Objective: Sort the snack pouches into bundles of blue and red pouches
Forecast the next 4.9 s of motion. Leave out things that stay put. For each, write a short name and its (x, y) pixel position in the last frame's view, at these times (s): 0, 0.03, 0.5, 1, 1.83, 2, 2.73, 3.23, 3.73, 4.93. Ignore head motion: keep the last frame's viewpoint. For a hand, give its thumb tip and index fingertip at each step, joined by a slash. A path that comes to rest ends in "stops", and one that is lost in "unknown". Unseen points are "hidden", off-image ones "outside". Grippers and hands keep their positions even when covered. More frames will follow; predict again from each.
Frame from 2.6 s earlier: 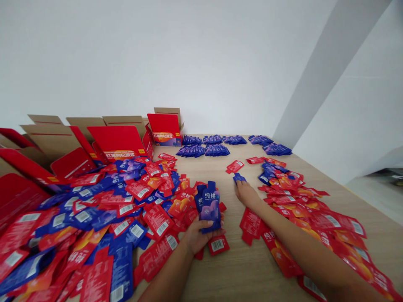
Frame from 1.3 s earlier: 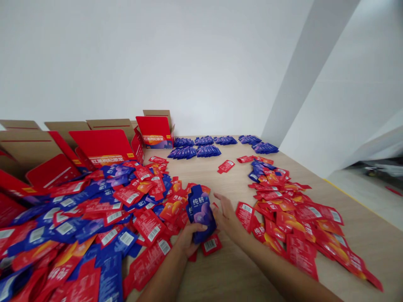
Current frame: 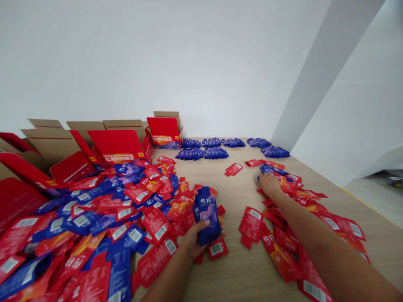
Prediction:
blue snack pouch: (261, 178) (261, 178) (236, 185) (209, 215) (206, 217) (206, 216) hidden hidden hidden hidden
blue snack pouch: hidden hidden (267, 175) (267, 175) (267, 175) (267, 175) (265, 171) (249, 175) (204, 219) hidden
left hand: (210, 221)/(216, 219) (210, 220)/(216, 219) (209, 217)/(214, 213) (207, 220)/(210, 225) (204, 219)/(209, 216) (204, 217)/(209, 216) (202, 214)/(213, 212) (202, 214)/(213, 212) (198, 212)/(205, 212) (207, 220)/(214, 214)
right hand: (263, 178)/(260, 178) (262, 177)/(260, 177) (246, 193)/(246, 194) (214, 226)/(212, 236) (210, 220)/(212, 203) (206, 219)/(210, 200) (261, 179)/(260, 173) (253, 181)/(245, 174) (217, 229)/(202, 222) (217, 223)/(217, 206)

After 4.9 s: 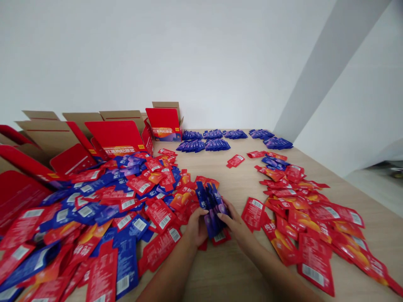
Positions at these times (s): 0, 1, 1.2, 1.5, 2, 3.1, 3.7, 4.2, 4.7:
blue snack pouch: hidden (273, 162) (273, 162) (273, 162) (264, 161) (210, 208) (207, 201) hidden hidden
blue snack pouch: hidden hidden hidden hidden hidden (273, 165) (273, 165) (271, 162) (245, 167)
left hand: (210, 209)/(216, 204) (218, 213)/(215, 203) (213, 211)/(215, 209) (205, 206)/(217, 206) (204, 207)/(217, 208) (203, 204)/(213, 201) (196, 206)/(209, 205) unknown
right hand: (219, 212)/(219, 196) (215, 220)/(220, 201) (210, 226)/(215, 203) (247, 166)/(248, 163) (265, 165)/(265, 161) (224, 215)/(203, 203) (252, 172)/(247, 161) (272, 169)/(274, 169) (255, 168)/(249, 158)

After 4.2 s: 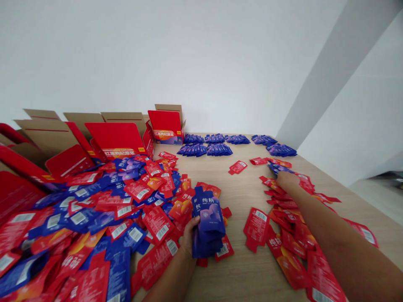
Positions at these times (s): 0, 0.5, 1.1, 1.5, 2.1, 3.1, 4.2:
stack of blue pouches: (206, 222) (208, 222) (206, 224) (209, 221) (234, 243) (256, 215) (233, 230)
blue snack pouch: (276, 169) (250, 176) (209, 220) (212, 218) hidden hidden hidden
right hand: (277, 177)/(279, 177) (260, 177)/(254, 166) (213, 213)/(205, 207) (214, 216)/(219, 198) (239, 247)/(230, 239) (250, 225)/(247, 214) (232, 246)/(239, 216)

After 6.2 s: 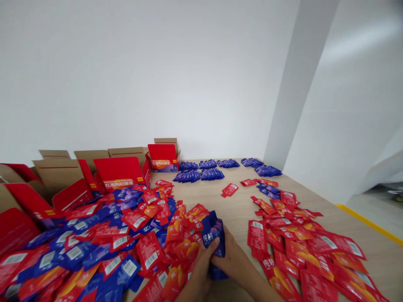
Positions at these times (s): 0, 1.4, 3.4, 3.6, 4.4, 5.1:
stack of blue pouches: (215, 243) (222, 252) (237, 171) (237, 171) (239, 169) (235, 172)
red snack pouch: (249, 182) (249, 182) (249, 182) (249, 182) (249, 182) (248, 201)
right hand: (213, 254)/(217, 223) (221, 270)/(224, 230) (234, 172)/(239, 167) (234, 171)/(239, 167) (248, 169)/(249, 169) (256, 206)/(248, 200)

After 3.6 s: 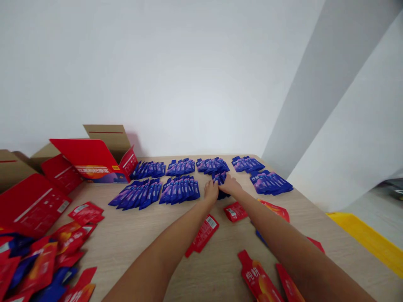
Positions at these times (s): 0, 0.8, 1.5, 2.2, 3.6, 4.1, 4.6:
stack of blue pouches: (222, 185) (224, 185) (218, 189) (218, 189) (220, 190) (224, 188) (222, 195)
red snack pouch: (236, 212) (236, 212) (233, 269) outside hidden hidden hidden
left hand: (218, 183)/(218, 180) (225, 197)/(219, 182) outside outside unknown
right hand: (216, 185)/(226, 176) (240, 184)/(242, 180) (248, 288)/(233, 260) outside (209, 199)/(203, 191) (215, 197)/(209, 191) (200, 223)/(192, 207)

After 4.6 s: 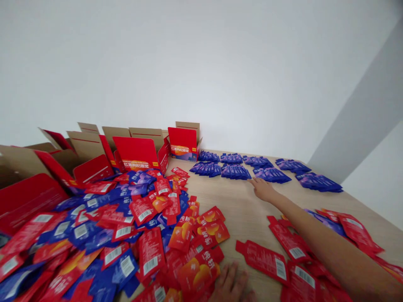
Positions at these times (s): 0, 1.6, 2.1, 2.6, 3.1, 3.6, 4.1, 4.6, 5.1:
blue snack pouch: (326, 222) (326, 222) (268, 220) (222, 232) (210, 255) (213, 254) (220, 276) (211, 260) (165, 239)
blue snack pouch: hidden hidden (270, 257) (270, 257) (257, 255) (281, 238) outside (216, 286) (167, 259)
bunch of red pouches: hidden (225, 250) (225, 250) (225, 250) (225, 250) (225, 250) (225, 250) (225, 250) (228, 239)
left hand: (247, 301)/(250, 288) outside outside (228, 280)/(228, 261) outside/(218, 283) outside/(217, 279) (215, 294)/(218, 300) (214, 294)/(211, 283) (178, 259)/(178, 262)

